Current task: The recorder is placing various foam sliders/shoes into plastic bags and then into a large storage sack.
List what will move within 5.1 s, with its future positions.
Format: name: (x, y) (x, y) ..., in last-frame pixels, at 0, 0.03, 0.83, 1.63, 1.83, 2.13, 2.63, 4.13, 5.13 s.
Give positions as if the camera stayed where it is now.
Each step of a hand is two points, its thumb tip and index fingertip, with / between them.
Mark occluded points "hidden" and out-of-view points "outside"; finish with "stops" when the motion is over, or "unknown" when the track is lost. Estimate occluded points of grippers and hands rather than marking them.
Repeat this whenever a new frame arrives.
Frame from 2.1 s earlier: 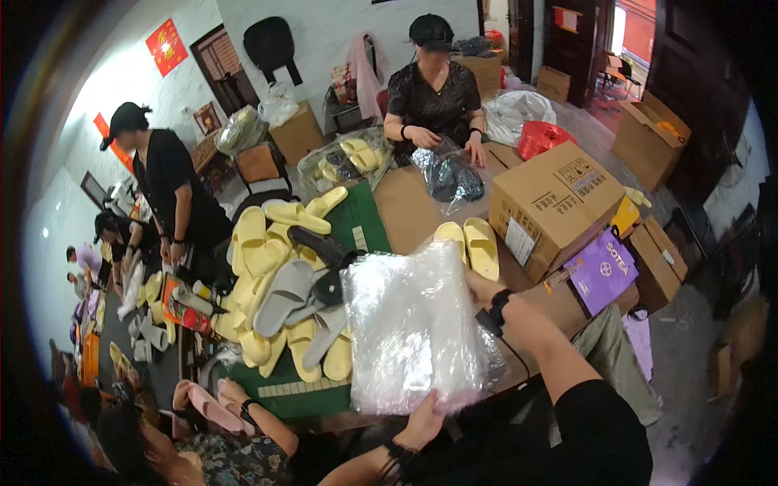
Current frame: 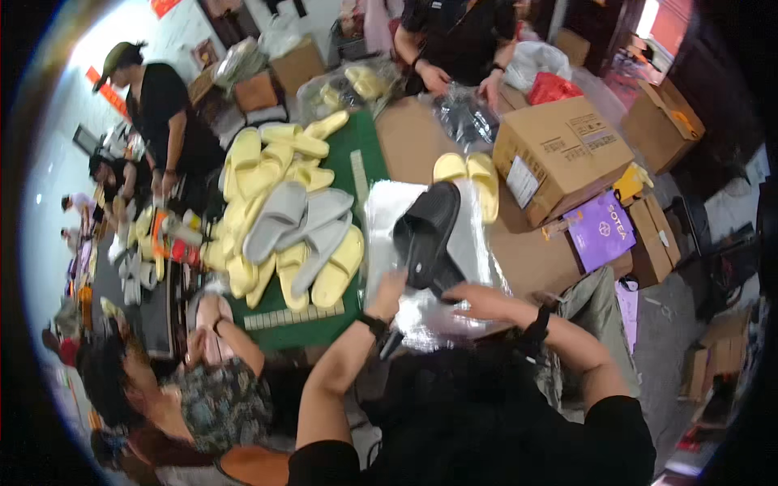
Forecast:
left hand: (405, 277)/(398, 269) (400, 267)/(393, 261) (428, 246)/(433, 235) (313, 190)/(318, 183) (269, 144)/(271, 138) (292, 144)/(295, 133) (281, 258)/(280, 247) (400, 471)/(405, 464) (406, 305)/(411, 291)
right hand: (450, 329)/(443, 311) (452, 317)/(446, 300) (378, 336)/(366, 325) (324, 288)/(329, 306) (307, 319)/(321, 337) (295, 339)/(323, 354) (631, 122)/(633, 153) (537, 358)/(527, 353) (446, 254)/(463, 238)

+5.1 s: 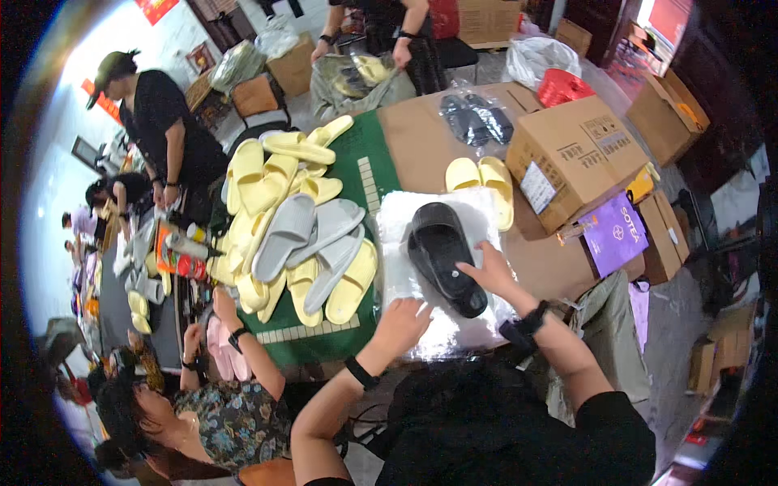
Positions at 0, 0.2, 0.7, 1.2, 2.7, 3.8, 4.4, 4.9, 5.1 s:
black foam slider: (445, 252) (447, 244) (469, 242) (469, 242) (487, 374) (487, 234) (478, 252) (478, 179) (479, 209)
black foam slider: (435, 273) (435, 273) (435, 273) (435, 273) (467, 342) (437, 240) (440, 260) (467, 175) (466, 204)
clear plastic bag: hidden hidden hidden hidden (450, 267) (457, 265) (457, 265) (480, 183) (480, 211)
left hand: (422, 320)/(427, 306) (425, 315)/(428, 303) (398, 251)/(396, 230) (396, 281)/(390, 271) (426, 294)/(434, 280) (472, 322)/(489, 299) (460, 314)/(455, 275) (415, 301)/(411, 300) (409, 307)/(409, 308)
right hand: (461, 265)/(477, 247) (457, 246)/(468, 227) (411, 333)/(388, 294) (404, 343)/(403, 322) (498, 365)/(485, 358) (448, 274)/(454, 267) (473, 282)/(467, 273) (493, 201)/(489, 209) (492, 182)/(493, 163)

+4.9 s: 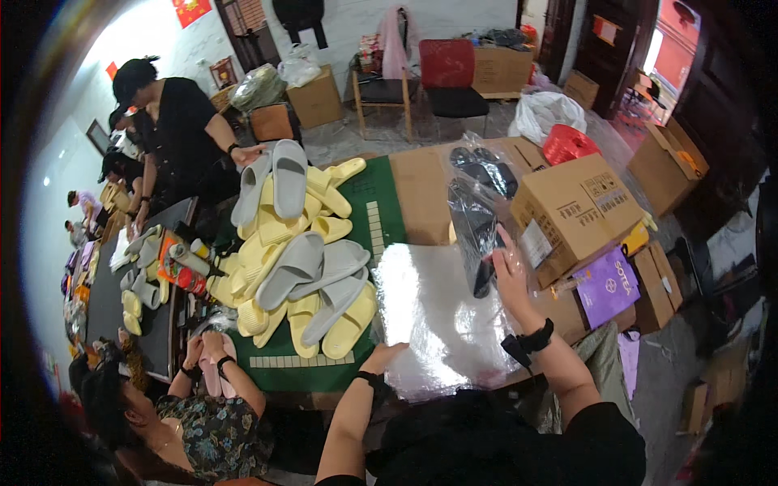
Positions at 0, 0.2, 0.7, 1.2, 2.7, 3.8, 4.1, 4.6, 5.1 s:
black foam slider: (478, 237) (476, 264) (478, 232) (493, 213) (494, 235) stops
black foam slider: (467, 231) (464, 258) (461, 238) (478, 220) (477, 247) stops
gray foam slider: (289, 270) (289, 270) (289, 270) (289, 270) (274, 266) (397, 340) (412, 345) (409, 336) (468, 369)
gray foam slider: (337, 264) (337, 264) (337, 264) (337, 264) (320, 281) (434, 329) (452, 320) (455, 324) (506, 325)
clear plastic bag: (479, 241) (477, 266) (476, 243) (491, 220) (490, 244) stops
left hand: (408, 345)/(403, 344) (401, 350)/(401, 351) (399, 350)/(394, 344) (392, 354)/(391, 345) (305, 272)/(290, 248) (378, 334)/(379, 323) (405, 343)/(411, 332) (395, 409)/(407, 403) (412, 395)/(419, 376)
right hand: (490, 257)/(486, 264) (490, 238)/(492, 219) (497, 247)/(498, 248) (529, 222)/(520, 225) (434, 372)/(425, 351) (436, 347)/(440, 336) (455, 344)/(457, 333) (416, 341)/(420, 335) (491, 379)/(495, 360)

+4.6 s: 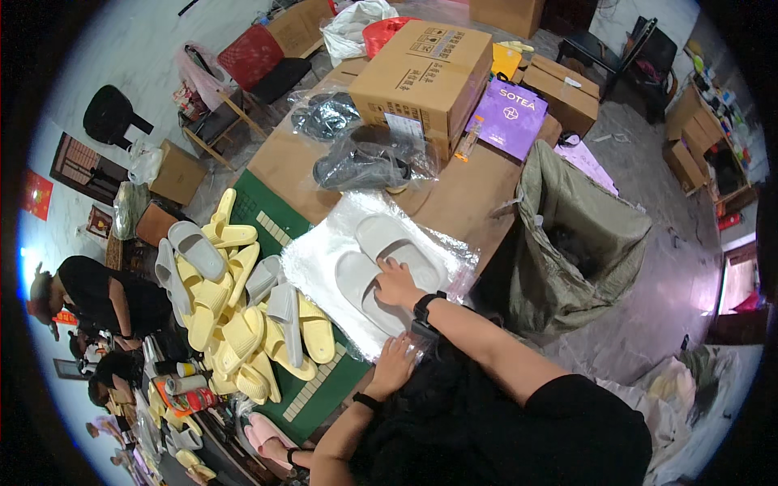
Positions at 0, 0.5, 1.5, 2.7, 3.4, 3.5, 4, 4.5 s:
gray foam slider: (370, 292) (419, 283) (437, 257) (483, 329) (373, 305) (389, 302) stops
gray foam slider: (399, 252) (427, 216) (410, 259) (485, 283) (392, 272) (401, 272) stops
clear plastic bag: (371, 273) (371, 273) (371, 273) (378, 277) (384, 279) stops
green woven sack: (577, 243) (577, 243) (577, 243) (577, 243) (577, 243) (577, 243) (593, 245) (586, 227)
left hand: (413, 360)/(418, 348) (416, 338)/(408, 318) (398, 293)/(379, 287) (406, 307)/(399, 292) (399, 330)/(394, 308) (403, 339)/(393, 313) (503, 221)/(492, 217) (516, 148)/(520, 160)
right hand: (380, 291)/(381, 283) (453, 275)/(443, 256) (396, 257)/(388, 261) (481, 308)/(471, 297) (418, 315)/(413, 307) (452, 293)/(453, 291) (496, 242)/(499, 249) (521, 223)/(524, 232)

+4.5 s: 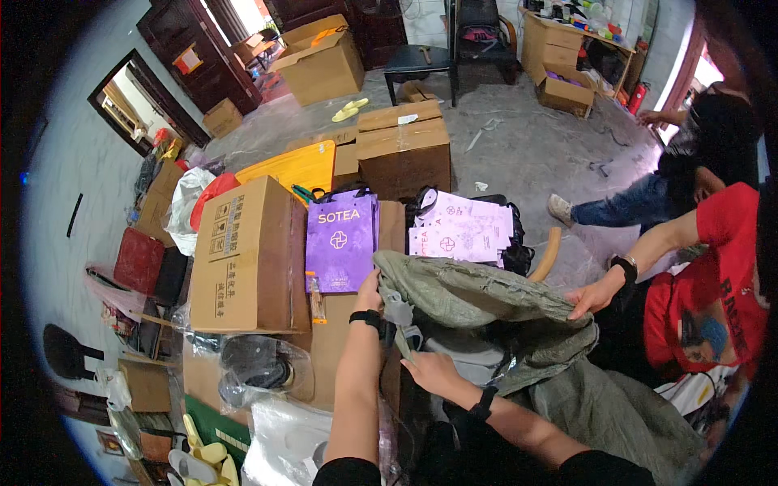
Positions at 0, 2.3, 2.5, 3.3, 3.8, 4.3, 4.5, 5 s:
green woven sack: (480, 316) (628, 294) (636, 311) (645, 298) stops
green woven sack: (608, 419) (632, 417) (626, 420) (579, 412) (509, 381) (482, 366) (492, 374) (495, 349)
left hand: (377, 262)/(390, 266) (589, 485)/(602, 460) (584, 481)/(597, 457) (510, 485)/(503, 471) (436, 461)/(436, 453) (447, 402)/(411, 377) (441, 383)/(436, 361) (415, 318)/(406, 313)
right hand: (403, 363)/(414, 363) (637, 323)/(640, 313) (601, 331)/(615, 305) (581, 414)/(593, 393) (534, 345)/(534, 329) (507, 372)/(505, 352) (521, 390)/(514, 370) (595, 294)/(595, 288)

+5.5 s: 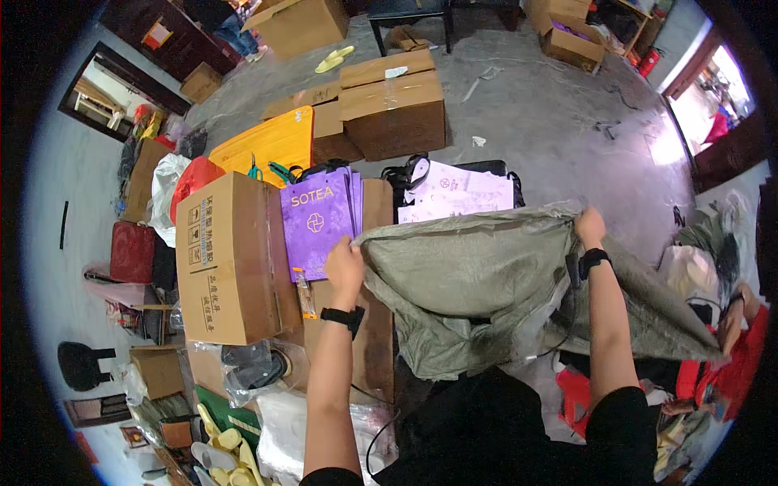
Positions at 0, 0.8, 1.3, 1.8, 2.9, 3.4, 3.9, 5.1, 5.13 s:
green woven sack: (468, 289) (465, 287) (468, 283) (474, 283) (478, 275) (462, 304) (457, 312) (436, 332) (435, 336)
left hand: (354, 247)/(350, 247) (362, 244)/(368, 249) (358, 252)/(366, 251) (405, 293)/(387, 278) (396, 449)/(396, 439) (477, 383)/(477, 358) (393, 384)/(394, 381) (399, 416)/(393, 402) (388, 417)/(378, 401)
right hand: (580, 215)/(581, 216) (567, 239)/(549, 242) (469, 309)/(471, 279) (440, 313)/(437, 291) (496, 351)/(507, 329) (479, 391)/(492, 386) (496, 354)/(511, 338) (443, 361)/(454, 350) (448, 356)/(459, 345)

